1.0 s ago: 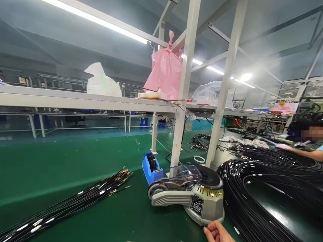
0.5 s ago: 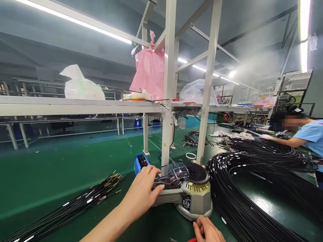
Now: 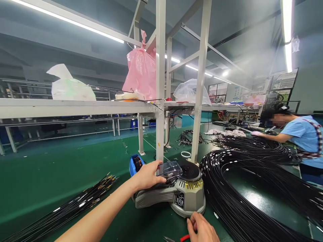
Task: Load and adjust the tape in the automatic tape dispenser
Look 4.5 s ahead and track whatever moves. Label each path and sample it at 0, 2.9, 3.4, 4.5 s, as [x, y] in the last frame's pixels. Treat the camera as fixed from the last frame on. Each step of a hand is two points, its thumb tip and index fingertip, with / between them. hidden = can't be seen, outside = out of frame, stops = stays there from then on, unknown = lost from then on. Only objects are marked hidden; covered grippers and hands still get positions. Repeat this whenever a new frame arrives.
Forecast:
clear plastic dispenser cover: [166, 173] [121, 212] stops
left hand: [164, 176]/[163, 160] [165, 188]/[160, 171] [161, 188]/[157, 171] [160, 189]/[157, 173]
right hand: [192, 213]/[190, 223] [197, 233]/[192, 240] [205, 220]/[199, 225] [201, 220]/[197, 231]

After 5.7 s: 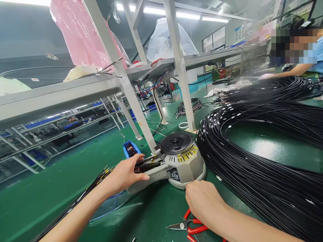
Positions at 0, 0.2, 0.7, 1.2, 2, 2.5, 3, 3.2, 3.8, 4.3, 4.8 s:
red-handled scissors: [190, 226] [190, 226] [190, 226] [190, 226] [190, 226] [190, 226] [190, 226] [190, 226] [182, 204] [175, 184] [166, 173]
right hand: [193, 192]/[193, 201] [203, 186]/[203, 196] [197, 191]/[195, 200] [203, 200]/[200, 207] [192, 191]/[191, 196] [205, 221]/[199, 223] [203, 183]/[205, 194] [199, 186]/[201, 196] unknown

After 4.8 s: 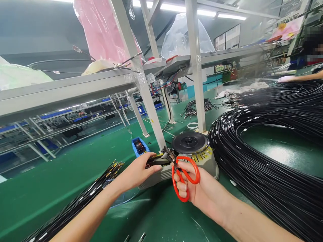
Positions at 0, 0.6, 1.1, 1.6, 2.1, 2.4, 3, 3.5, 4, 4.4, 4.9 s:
red-handled scissors: [180, 171] [179, 170] [208, 167] [191, 220] hidden hidden hidden hidden hidden hidden hidden
left hand: [160, 163]/[159, 155] [160, 166]/[157, 157] [160, 166]/[158, 156] [159, 170]/[158, 159] [160, 175]/[159, 161] [160, 175]/[159, 162] [161, 176]/[159, 163] [160, 177]/[159, 163] [159, 167]/[159, 158] [164, 163]/[164, 158] [165, 163]/[164, 159]
right hand: [179, 160]/[175, 165] [177, 164]/[178, 170] [198, 165]/[195, 166] [197, 187]/[194, 192] [171, 146]/[175, 154] [170, 146]/[172, 153] [170, 146]/[171, 152] [174, 145]/[174, 148] [177, 143]/[176, 149] [175, 149]/[173, 153] [174, 150]/[173, 154]

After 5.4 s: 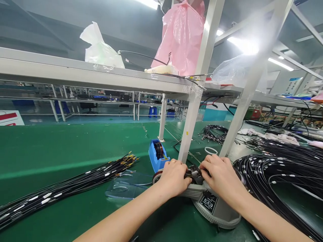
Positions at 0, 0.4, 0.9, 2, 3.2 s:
left hand: [191, 178]/[188, 171] [191, 178]/[187, 173] [192, 178]/[187, 172] [190, 178]/[189, 171] [196, 177]/[202, 168]
right hand: [203, 165]/[202, 172] [205, 166]/[208, 173] [206, 167]/[212, 176] [214, 173]/[204, 167] [210, 166]/[202, 167]

